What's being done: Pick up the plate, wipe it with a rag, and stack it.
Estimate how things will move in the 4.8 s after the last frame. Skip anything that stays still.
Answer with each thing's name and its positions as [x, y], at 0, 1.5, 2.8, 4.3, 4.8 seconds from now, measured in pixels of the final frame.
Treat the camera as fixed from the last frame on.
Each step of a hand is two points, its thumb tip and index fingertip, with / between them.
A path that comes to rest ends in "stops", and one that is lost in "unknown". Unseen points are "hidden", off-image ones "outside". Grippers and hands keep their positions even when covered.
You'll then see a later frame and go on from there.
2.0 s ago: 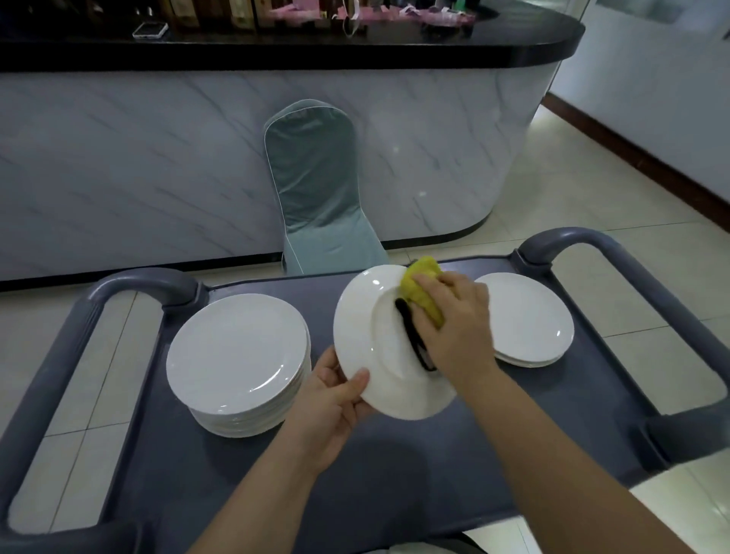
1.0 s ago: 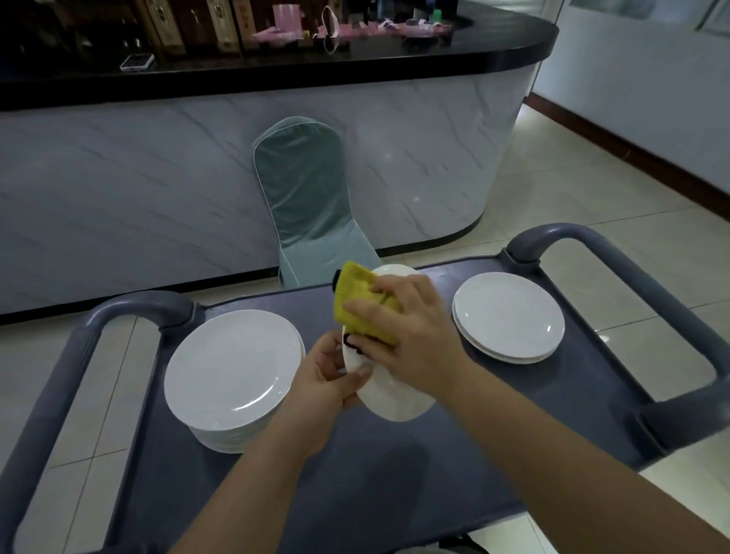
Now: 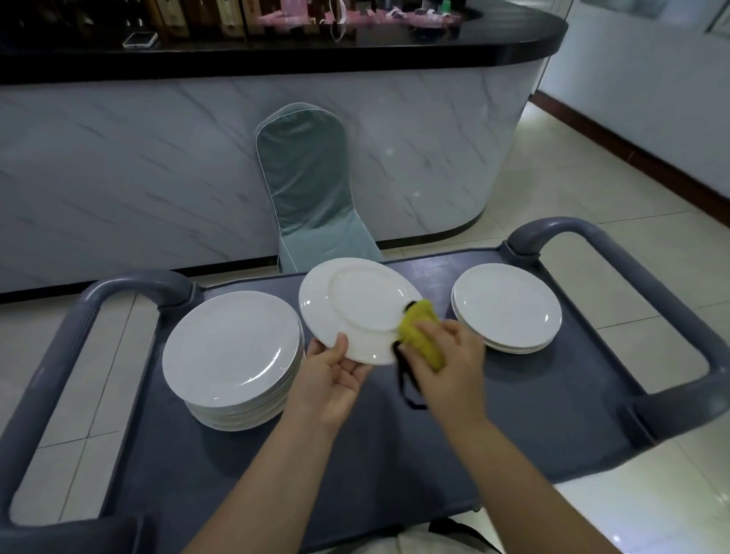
white round plate: [363, 311] [399, 315] [517, 242] [509, 305] [509, 305]
yellow rag with black trim: [420, 335] [409, 284] [618, 319] [427, 308] [284, 347]
left hand: [347, 334]/[342, 315] [375, 342]/[367, 319] [511, 242]/[533, 227] [374, 323]/[364, 316] [200, 402]/[202, 418]
right hand: [403, 345]/[416, 324] [394, 297]/[402, 275] [599, 325]/[613, 308] [420, 326]/[417, 307] [282, 370]/[276, 348]

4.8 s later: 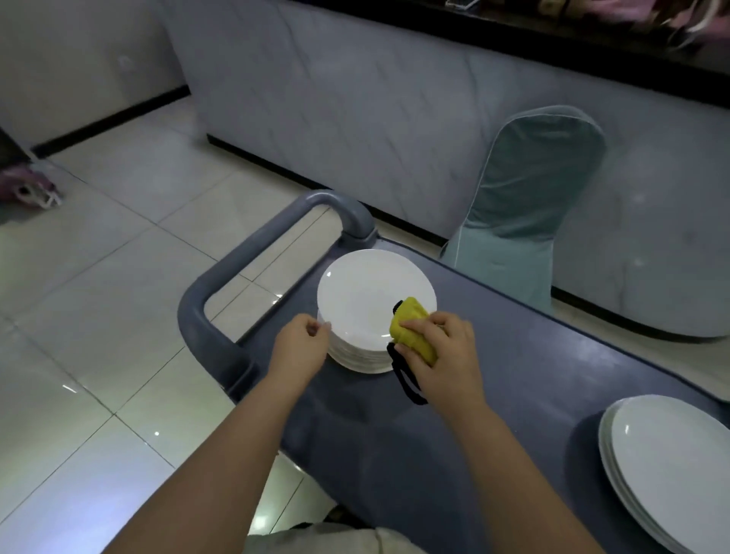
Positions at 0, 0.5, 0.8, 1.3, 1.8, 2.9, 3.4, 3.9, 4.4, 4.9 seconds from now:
white round plate: [376, 298] [345, 304] [326, 279] [386, 310] [469, 337] [554, 352] [588, 371] [600, 353] [589, 367] [535, 386]
yellow rag with black trim: [412, 330] [416, 319] [424, 306] [418, 255] [461, 292] [624, 338] [639, 315] [601, 346] [596, 410] [662, 368]
left hand: [329, 322]/[323, 334] [299, 300]/[299, 308] [300, 256]/[284, 252] [354, 348]/[354, 295] [436, 386]/[443, 324] [524, 409]/[542, 341] [558, 420]/[583, 357] [564, 404]/[601, 334] [545, 401]/[584, 342] [576, 340]/[564, 347]
right hand: [398, 347]/[405, 326] [402, 332]/[407, 314] [409, 320]/[416, 300] [402, 273]/[412, 254] [450, 311]/[456, 284] [607, 351]/[621, 327] [617, 328]/[625, 308] [586, 364]/[590, 340] [583, 428]/[585, 403] [618, 383]/[656, 330]

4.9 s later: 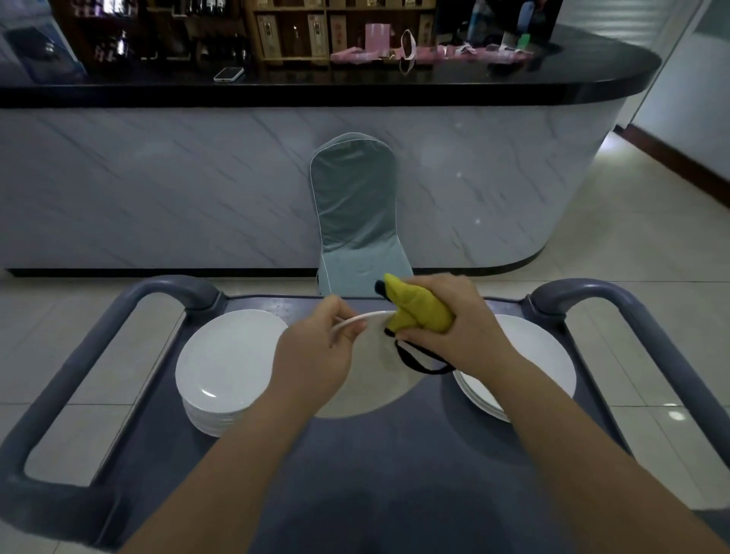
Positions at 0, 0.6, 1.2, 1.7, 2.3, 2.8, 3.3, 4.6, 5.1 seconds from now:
white round plate: [365, 364] [374, 365] [382, 361] [377, 364] [382, 363] [385, 349] [372, 319] [365, 304] [373, 303]
yellow rag with black trim: [415, 307] [411, 321] [456, 318] [415, 329] [435, 330] [469, 333] [463, 301] [450, 291] [432, 271]
left hand: [356, 317]/[349, 326] [378, 324]/[369, 328] [353, 311]/[343, 316] [379, 327]/[371, 336] [405, 313]/[382, 312] [331, 296]/[335, 307] [324, 257]/[327, 274] [319, 251]/[318, 259] [365, 250]/[356, 250]
right hand: [396, 332]/[402, 284] [386, 335]/[404, 305] [423, 329]/[443, 303] [390, 344]/[410, 318] [414, 332]/[430, 329] [438, 329]/[454, 317] [429, 302]/[446, 284] [416, 291]/[433, 275] [409, 278]/[424, 263]

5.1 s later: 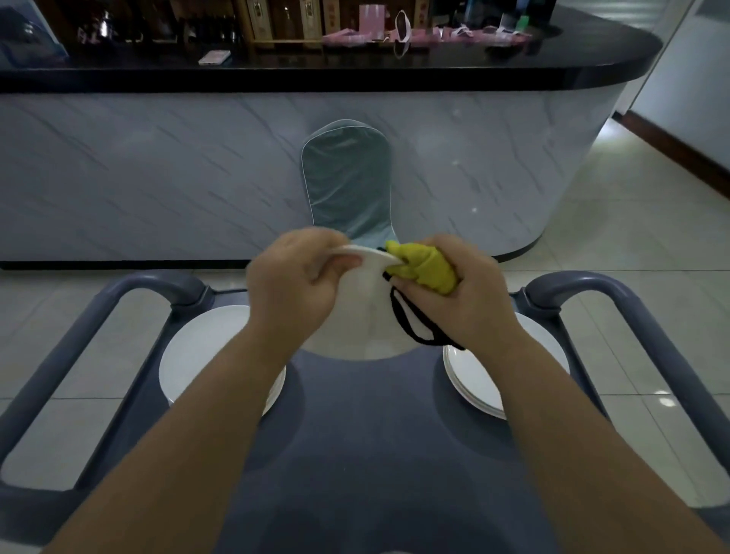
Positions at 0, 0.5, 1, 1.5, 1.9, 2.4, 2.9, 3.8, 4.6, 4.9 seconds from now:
white round plate: [358, 303] [363, 347] [351, 344] [352, 327] [365, 324] [367, 333] [383, 377] [333, 309] [359, 288] [409, 304]
yellow rag with black trim: [420, 268] [394, 346] [384, 292] [335, 316] [346, 322] [403, 365] [360, 288] [378, 338] [364, 303] [411, 271]
left hand: [348, 247]/[339, 246] [299, 341]/[327, 361] [314, 372]/[312, 345] [311, 367]/[311, 338] [324, 366]/[324, 338] [325, 379]/[324, 350] [349, 407]/[340, 382] [304, 345]/[299, 320] [325, 315]/[318, 294] [371, 320]/[370, 297]
right hand: [396, 275]/[411, 259] [393, 350]/[395, 336] [368, 290]/[386, 262] [330, 341]/[327, 306] [342, 345]/[337, 315] [391, 382]/[392, 353] [357, 301]/[353, 277] [372, 349]/[370, 327] [355, 323]/[349, 298] [398, 283]/[400, 262]

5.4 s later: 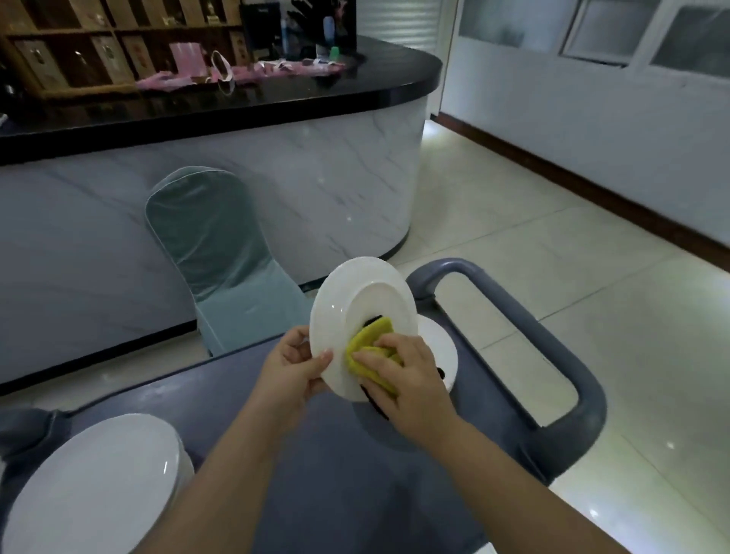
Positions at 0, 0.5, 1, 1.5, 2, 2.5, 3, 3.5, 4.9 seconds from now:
white round plate: [364, 328] [393, 316] [403, 359] [411, 355] stops
white round plate: [94, 496] [94, 496] [94, 496] [94, 496] [94, 496] [109, 492] [71, 528] [117, 504] [246, 397]
yellow rag with black trim: [373, 353] [501, 397] [491, 414] [358, 390] [149, 485] [147, 498] [161, 483] [18, 485] [224, 419]
left hand: [333, 352]/[328, 338] [386, 331]/[409, 309] [388, 425]/[406, 415] [315, 391]/[307, 378] outside outside outside outside [215, 475]/[183, 415]
right hand: [365, 372]/[358, 352] [499, 387]/[496, 372] [488, 404]/[488, 390] [351, 385]/[349, 369] [144, 496]/[137, 477] [141, 504]/[124, 495] [154, 489]/[138, 480] [8, 513]/outside [231, 448]/[213, 420]

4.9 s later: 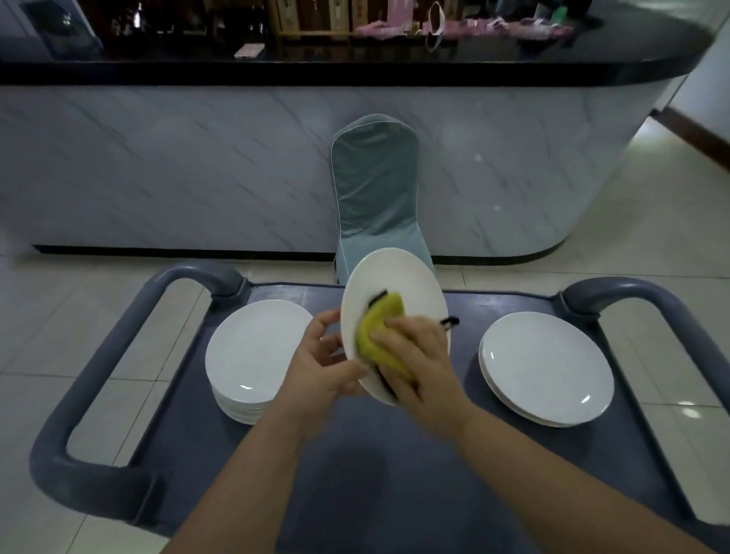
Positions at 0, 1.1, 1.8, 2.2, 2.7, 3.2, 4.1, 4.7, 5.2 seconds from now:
white round plate: [395, 326] [377, 351] [379, 354] [375, 348] [382, 340] [396, 316] [414, 329] [406, 338] [407, 294]
yellow rag with black trim: [383, 334] [454, 314] [451, 291] [448, 299] [433, 317] [463, 300] [469, 332] [470, 349] [485, 316]
left hand: [368, 373]/[354, 316] [355, 301]/[361, 304] [360, 300]/[363, 307] [354, 291]/[358, 299] [378, 294]/[384, 292] [389, 263]/[393, 260] [416, 293]/[408, 280] [361, 297]/[365, 302] [344, 245]/[354, 260]
right hand: [381, 359]/[375, 331] [434, 320]/[441, 279] [436, 281]/[442, 255] [457, 271]/[433, 267] [415, 324]/[420, 291] [435, 298]/[456, 281] [451, 315]/[471, 322] [455, 329]/[465, 331] [465, 292]/[478, 289]

